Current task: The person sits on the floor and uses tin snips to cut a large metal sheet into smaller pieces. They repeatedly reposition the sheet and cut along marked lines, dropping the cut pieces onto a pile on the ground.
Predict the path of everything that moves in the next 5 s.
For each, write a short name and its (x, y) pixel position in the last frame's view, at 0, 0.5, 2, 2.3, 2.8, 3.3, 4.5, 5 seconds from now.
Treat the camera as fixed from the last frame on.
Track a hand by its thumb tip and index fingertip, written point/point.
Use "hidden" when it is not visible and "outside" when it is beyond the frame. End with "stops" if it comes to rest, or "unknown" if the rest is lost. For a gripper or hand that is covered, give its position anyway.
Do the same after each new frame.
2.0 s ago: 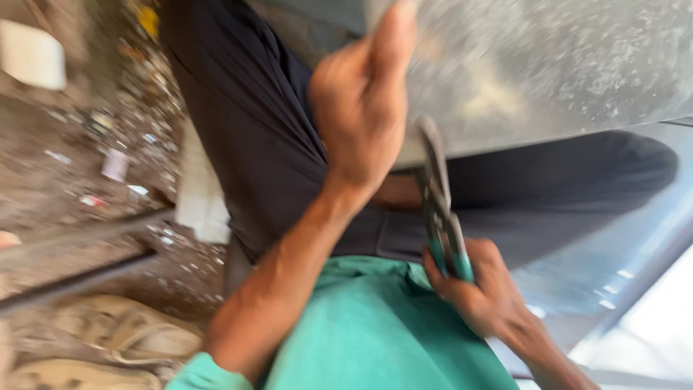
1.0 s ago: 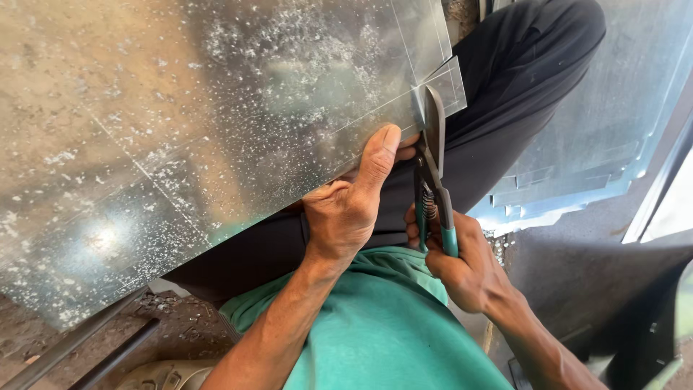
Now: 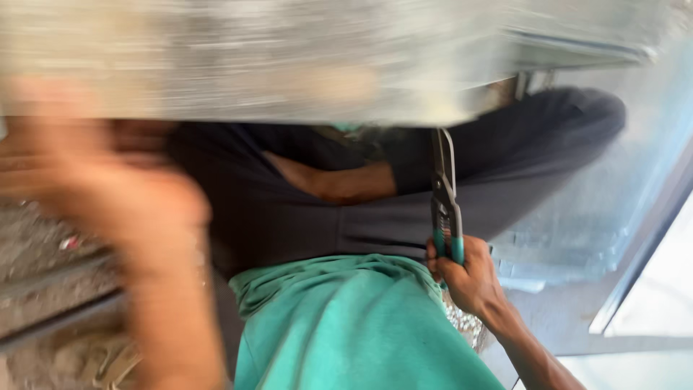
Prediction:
green-handled tin snips: (446, 197) (390, 195) (482, 202) (481, 203) (487, 210) (455, 219) (395, 192) (451, 213)
metal sheet with a white-flecked end: (260, 49) (440, 53) (374, 50) (384, 50) (411, 24) (329, 35) (432, 49) (344, 41)
left hand: (4, 64)/(92, 51) (323, 148)/(324, 142) (493, 154)/(491, 142) (498, 148)/(495, 138) (519, 119)/(500, 104) (306, 116)/(318, 103) (330, 136)/(333, 132) (340, 94)/(343, 158)
right hand: (446, 265)/(436, 266) (405, 293)/(366, 237) (458, 272)/(446, 223) (458, 274)/(444, 229) (487, 255)/(486, 246) (460, 273)/(454, 270) (405, 268)/(392, 256) (470, 292)/(431, 248)

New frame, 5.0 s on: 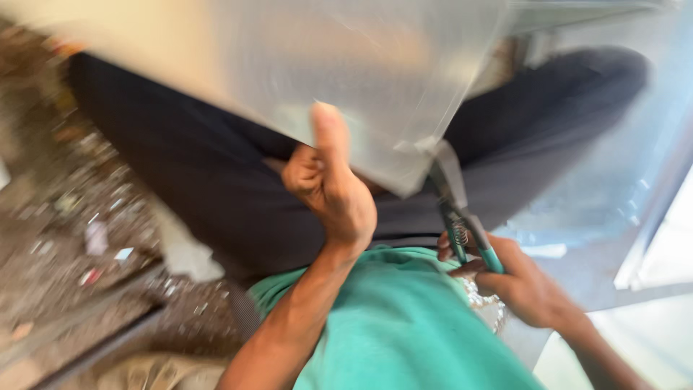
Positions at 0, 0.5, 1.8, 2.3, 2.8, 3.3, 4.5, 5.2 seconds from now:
green-handled tin snips: (455, 211) (458, 192) (449, 196) (383, 198) (397, 196) (482, 224) (464, 188) (445, 259)
metal sheet with a white-flecked end: (314, 60) (274, 83) (249, 54) (465, 42) (468, 50) (286, 63) (258, 32) (535, 104)
left hand: (317, 115)/(332, 178) (455, 135)/(453, 126) (45, 114)/(63, 78) (314, 161)/(315, 155) (325, 151)/(329, 151) (434, 118)/(448, 138) (455, 111)/(437, 115) (566, 211)/(547, 213)
right hand: (483, 292)/(438, 248) (445, 279)/(424, 226) (455, 263)/(445, 262) (411, 290)/(368, 243) (416, 276)/(402, 267) (480, 291)/(456, 253) (486, 236)/(487, 226) (438, 275)/(435, 271)

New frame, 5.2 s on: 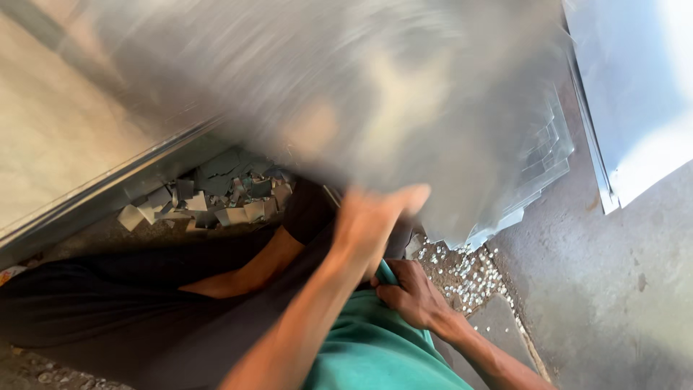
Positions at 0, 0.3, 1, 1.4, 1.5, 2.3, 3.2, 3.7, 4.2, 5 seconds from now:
green-handled tin snips: (386, 273) (364, 209) (345, 216) (295, 265) (283, 266) (267, 258) (338, 222) (342, 204) (345, 228) (270, 253)
metal sheet with a white-flecked end: (390, 92) (470, 66) (481, 110) stops
smooth scribed metal sheet: (70, 125) (70, 125) (146, 124) (178, 123) (186, 122) (168, 159) (145, 224) (116, 228) (112, 233) (224, 137)
left hand: (424, 190)/(421, 194) (461, 128)/(461, 116) outside (131, 308)/(143, 295) (147, 305)/(157, 294) (67, 291)/(112, 299) (282, 205)/(283, 192) (252, 195)/(252, 187) outside (169, 289)/(175, 280)
right hand: (386, 292)/(384, 288) (384, 288)/(380, 285) (374, 274)/(355, 262) (353, 328)/(310, 304) (344, 340)/(301, 314) (304, 315)/(302, 313) (364, 297)/(335, 267) (381, 247)/(377, 245) (381, 281)/(374, 282) (317, 312)/(297, 305)

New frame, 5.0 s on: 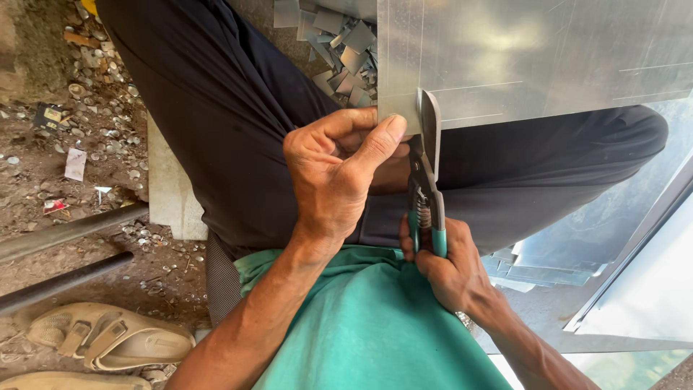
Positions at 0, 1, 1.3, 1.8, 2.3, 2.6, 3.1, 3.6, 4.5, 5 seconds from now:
green-handled tin snips: (427, 179) (505, 206) (499, 203) (514, 234) (454, 216) (421, 198) (420, 187) (463, 220) (480, 201) (492, 204)
smooth scribed metal sheet: (536, 54) (424, 59) (432, 61) (355, 43) (534, 55) (532, 59) (514, 66) (394, 52) (387, 76) (351, 55)
left hand: (382, 137)/(384, 133) (528, 155)/(526, 142) (527, 152)/(527, 140) (493, 160)/(487, 165) (311, 97)/(345, 106) (350, 152)/(356, 143) (361, 154)/(364, 149) (389, 81)/(396, 134) (498, 154)/(499, 142) (478, 146)/(473, 160)
right hand: (428, 261)/(407, 240) (471, 279)/(456, 229) (462, 263)/(451, 247) (493, 273)/(479, 271) (448, 284)/(433, 274) (427, 302)/(390, 248) (422, 271)/(407, 258) (481, 303)/(436, 258) (448, 256)/(440, 250) (478, 269)/(469, 264)

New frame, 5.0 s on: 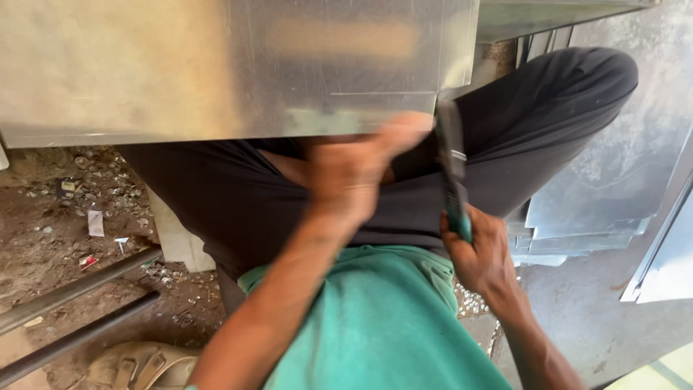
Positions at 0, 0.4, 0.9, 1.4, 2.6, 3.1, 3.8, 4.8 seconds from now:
green-handled tin snips: (454, 173) (417, 198) (379, 172) (388, 172) (456, 191) (425, 197) (441, 171) (392, 195)
smooth scribed metal sheet: (233, 65) (429, 35) (434, 30) (408, 44) (295, 45) outside (630, 92) (597, 169)
left hand: (382, 119)/(391, 134) (275, 146)/(281, 134) (300, 139)/(306, 132) outside/(264, 74) (446, 110)/(443, 105) (383, 115)/(369, 87) (615, 145)/(603, 128) (255, 124)/(277, 136)
right hand: (453, 241)/(445, 238) (432, 273)/(411, 255) (401, 265)/(370, 223) (406, 247)/(397, 243) (462, 237)/(458, 231) (446, 253)/(439, 245) (425, 249)/(421, 252) (415, 267)/(392, 240)

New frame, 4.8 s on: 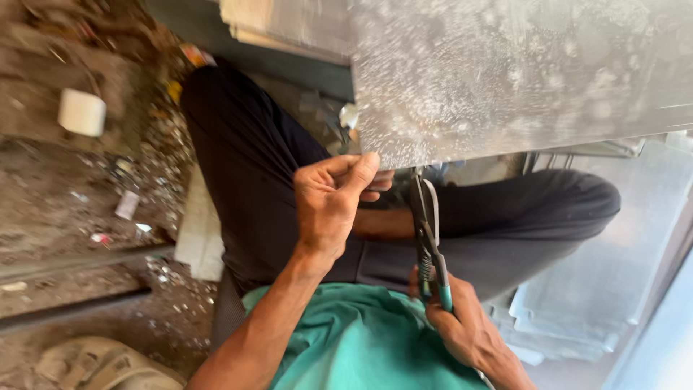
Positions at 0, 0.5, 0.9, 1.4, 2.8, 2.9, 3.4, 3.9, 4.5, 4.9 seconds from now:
green-handled tin snips: (430, 244) (424, 221) (427, 219) (478, 255) (491, 260) (489, 242) (444, 262) (433, 229) (447, 257) (502, 267)
heavily white-speckled metal sheet: (525, 70) (512, 107) (504, 115) (395, 110) (306, 98) (314, 89) (517, 107) (511, 121) (461, 114) (368, 108)
left hand: (371, 146)/(379, 161) (379, 168)/(382, 167) (382, 167)/(385, 166) (402, 123)/(401, 177) (486, 178)/(472, 163) (442, 175)/(442, 165) (384, 181)/(388, 180) (389, 181)/(391, 179) (386, 118)/(390, 160) (515, 196)/(516, 190)
right hand: (440, 316)/(420, 286) (431, 303)/(402, 251) (433, 288)/(420, 277) (498, 329)/(458, 279) (483, 295)/(475, 293) (473, 292)/(468, 291) (458, 345)/(423, 296) (442, 308)/(416, 273) (471, 317)/(450, 295) (473, 333)/(457, 284)

